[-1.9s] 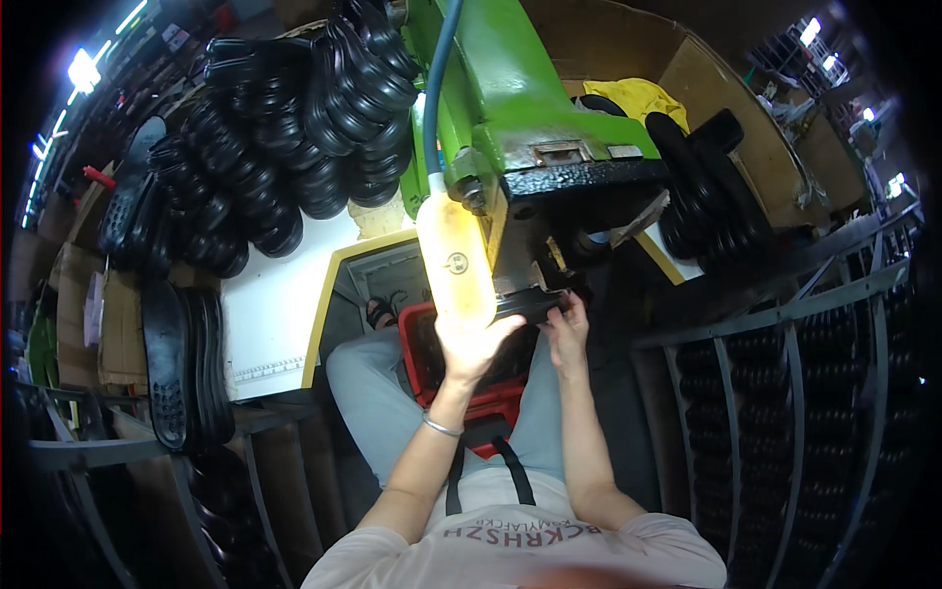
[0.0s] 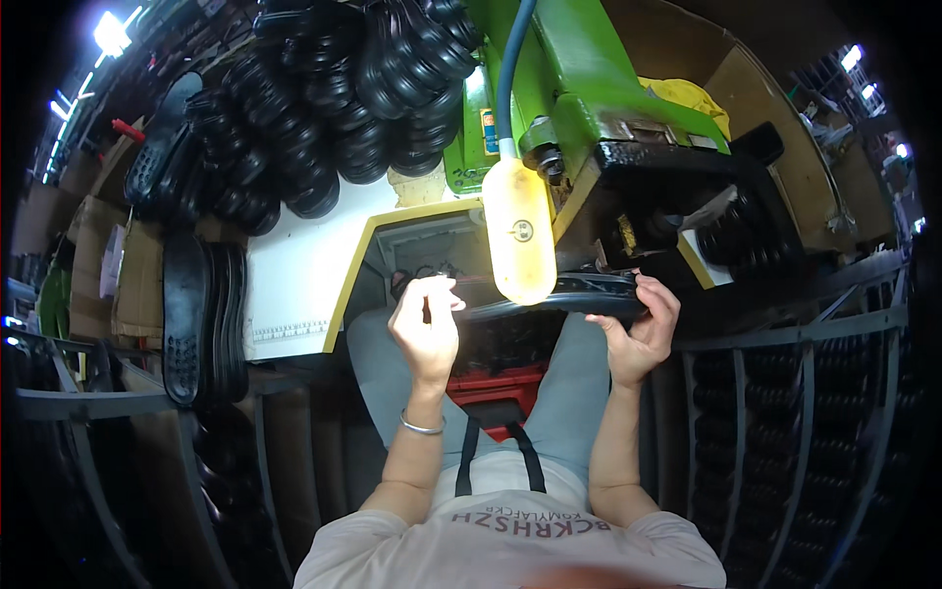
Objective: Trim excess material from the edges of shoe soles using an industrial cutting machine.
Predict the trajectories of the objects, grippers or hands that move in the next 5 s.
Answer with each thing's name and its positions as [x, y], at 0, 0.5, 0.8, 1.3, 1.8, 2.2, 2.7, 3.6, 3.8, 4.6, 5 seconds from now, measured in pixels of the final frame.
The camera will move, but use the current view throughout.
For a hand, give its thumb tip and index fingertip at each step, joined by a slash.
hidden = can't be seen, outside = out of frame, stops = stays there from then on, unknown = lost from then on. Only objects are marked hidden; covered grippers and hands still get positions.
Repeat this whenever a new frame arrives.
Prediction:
black rubber shoe sole: [551, 299] [562, 281] [513, 291] [511, 287] [557, 287] [601, 280] [588, 305] [607, 107] [612, 107] [629, 101] [629, 101]
black rubber shoe sole: hidden hidden hidden hidden hidden hidden hidden outside outside [209, 19] [216, 152]
black rubber shoe sole: hidden hidden hidden hidden hidden hidden hidden hidden hidden [307, 12] [270, 56]
left hand: [466, 292]/[460, 287] [516, 295]/[491, 282] [456, 310]/[425, 297] [501, 308]/[482, 278] [543, 305]/[515, 278] [514, 315]/[481, 279] [453, 346]/[435, 342] [315, 155]/[313, 153] [304, 24]/[305, 5] [209, 30]/[196, 28] [390, 405]/[385, 419]
right hand: [589, 310]/[638, 291] [621, 285]/[665, 258] [569, 295]/[614, 262] [520, 300]/[558, 275] [563, 292]/[575, 267] [642, 287]/[675, 276] [584, 300]/[631, 263] [607, 166]/[610, 142] [613, 173]/[617, 153] [585, 300]/[584, 290] [518, 450]/[498, 326]

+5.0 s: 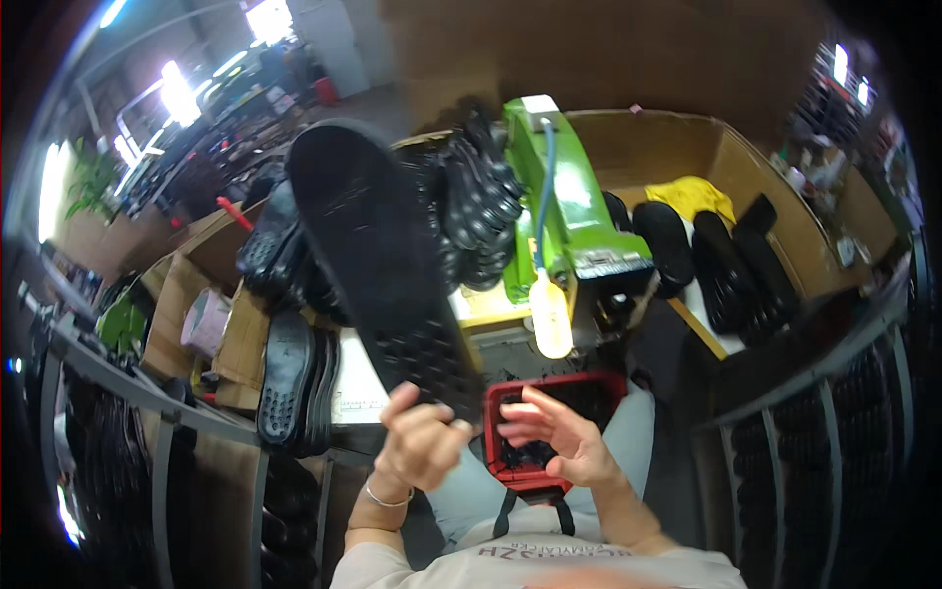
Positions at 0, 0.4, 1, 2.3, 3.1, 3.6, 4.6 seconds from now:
black rubber shoe sole: [383, 272] [722, 219] [655, 229] [649, 223] stops
black rubber shoe sole: [370, 202] [347, 235] [321, 278] [506, 384] [571, 390] [591, 374] [607, 365]
left hand: [460, 428]/[458, 429] [409, 193]/[426, 153] [288, 351]/[256, 337] [466, 411]/[454, 395] [567, 390]/[555, 377] [551, 384]/[538, 361] [552, 371]/[537, 363]
right hand: [546, 464]/[531, 387] [713, 282]/[730, 247] [672, 260]/[683, 239] [546, 379]/[585, 344] [587, 398]/[599, 380] [628, 380]/[656, 358] [648, 372]/[680, 343]

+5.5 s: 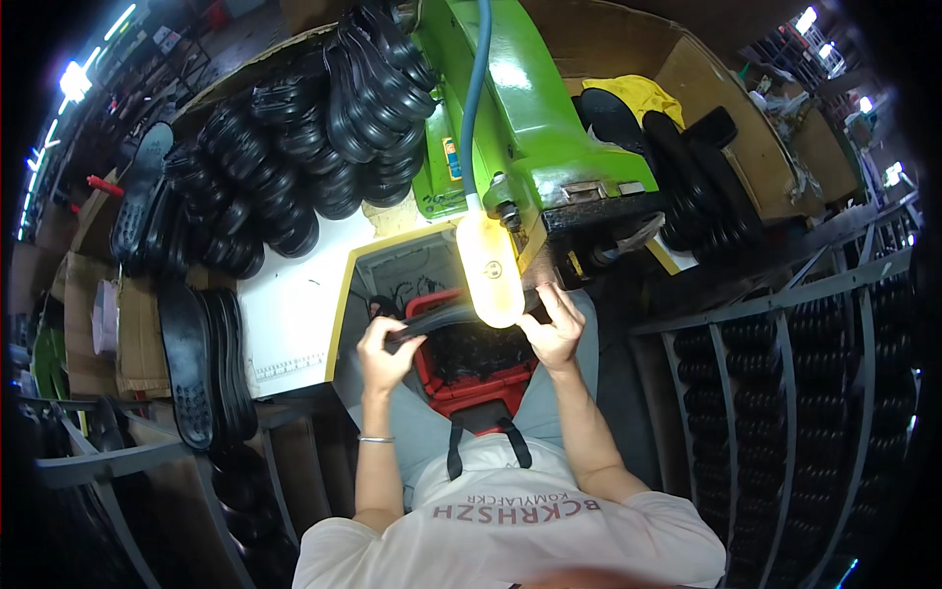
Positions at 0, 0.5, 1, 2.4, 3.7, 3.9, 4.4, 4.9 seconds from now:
black rubber shoe sole: [459, 314] [521, 302] [578, 295] [564, 296] [557, 116] [558, 107] stops
black rubber shoe sole: [358, 84] [358, 84] [358, 84] [358, 84] [369, 31] [377, 22] [242, 190] [491, 347]
left hand: [423, 336]/[403, 328] [512, 321]/[492, 296] [499, 323]/[476, 292] [485, 337]/[461, 306] [418, 87]/[416, 69] [406, 54]/[392, 49] [226, 339]/[210, 311] [443, 388]/[417, 365]
right hand: [507, 312]/[531, 289] [519, 309]/[526, 282] [607, 297]/[635, 285] [597, 295]/[630, 271] [567, 166]/[574, 148] [588, 197]/[591, 180] [582, 271]/[579, 261] [571, 330]/[578, 287]

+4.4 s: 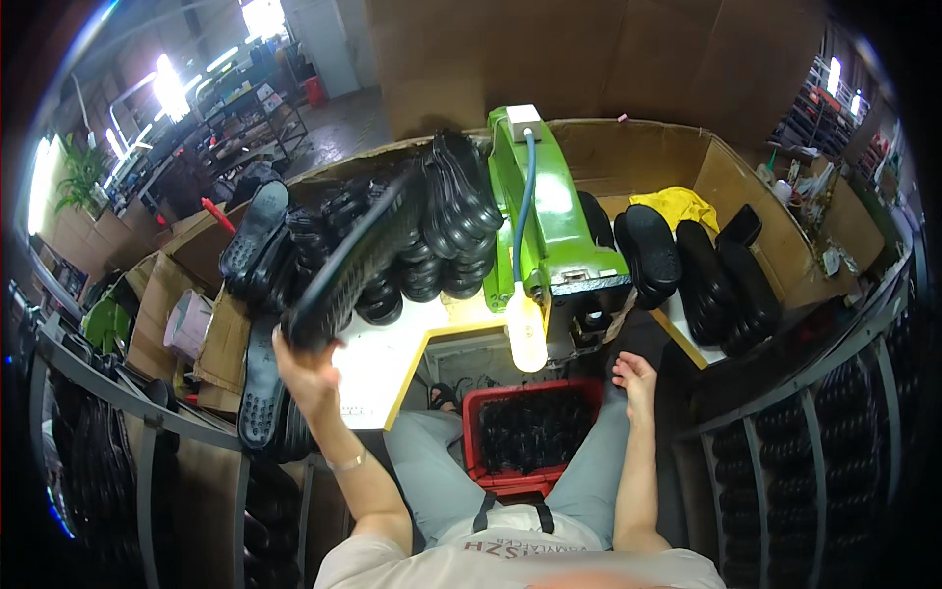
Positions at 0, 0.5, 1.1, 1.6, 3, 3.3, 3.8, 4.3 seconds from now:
black rubber shoe sole: [358, 253] [529, 414] [547, 375] [502, 388] [539, 377] [495, 391] [549, 377] [583, 378]
left hand: [329, 347]/[316, 330] [484, 441]/[466, 419] [491, 393]/[474, 373] [471, 405]/[461, 382] [466, 393]/[450, 374] [438, 412]/[424, 398] [539, 392]/[527, 370] [559, 395]/[545, 376]
right hand: [619, 364]/[618, 355] [600, 407]/[611, 374] [597, 371]/[632, 341] [539, 386]/[577, 363] [586, 385]/[626, 354] [540, 391]/[573, 362] [548, 388]/[566, 361] [616, 384]/[634, 375]

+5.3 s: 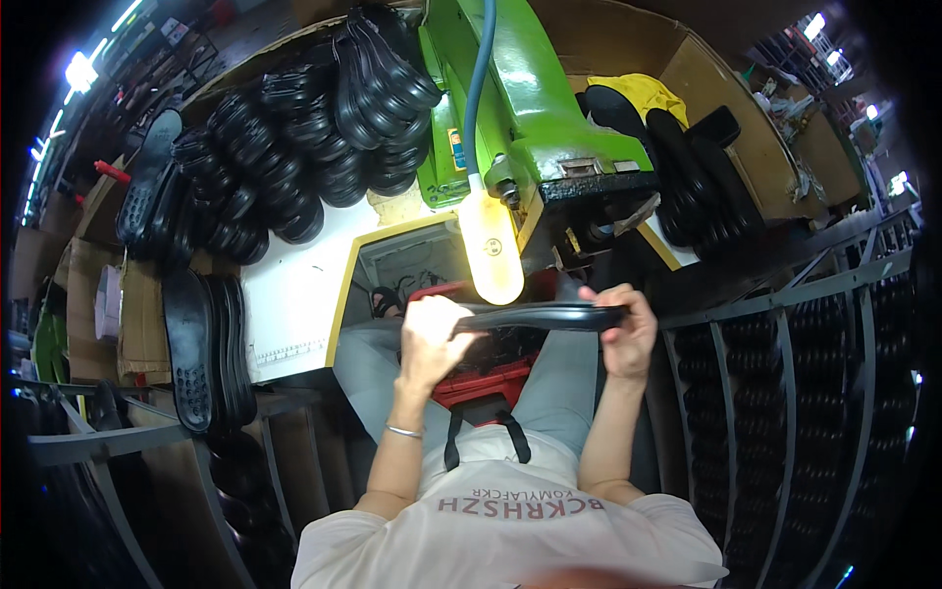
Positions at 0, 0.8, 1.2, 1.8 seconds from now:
black rubber shoe sole: [533, 317] [535, 283] [468, 308] [676, 127]
left hand: [487, 336]/[472, 314] [482, 307]/[449, 289] [411, 326]/[384, 310] [420, 102]/[417, 76]
right hand: [600, 335]/[602, 304] [621, 271]/[631, 233] [540, 310]/[553, 285] [671, 193]/[679, 180]

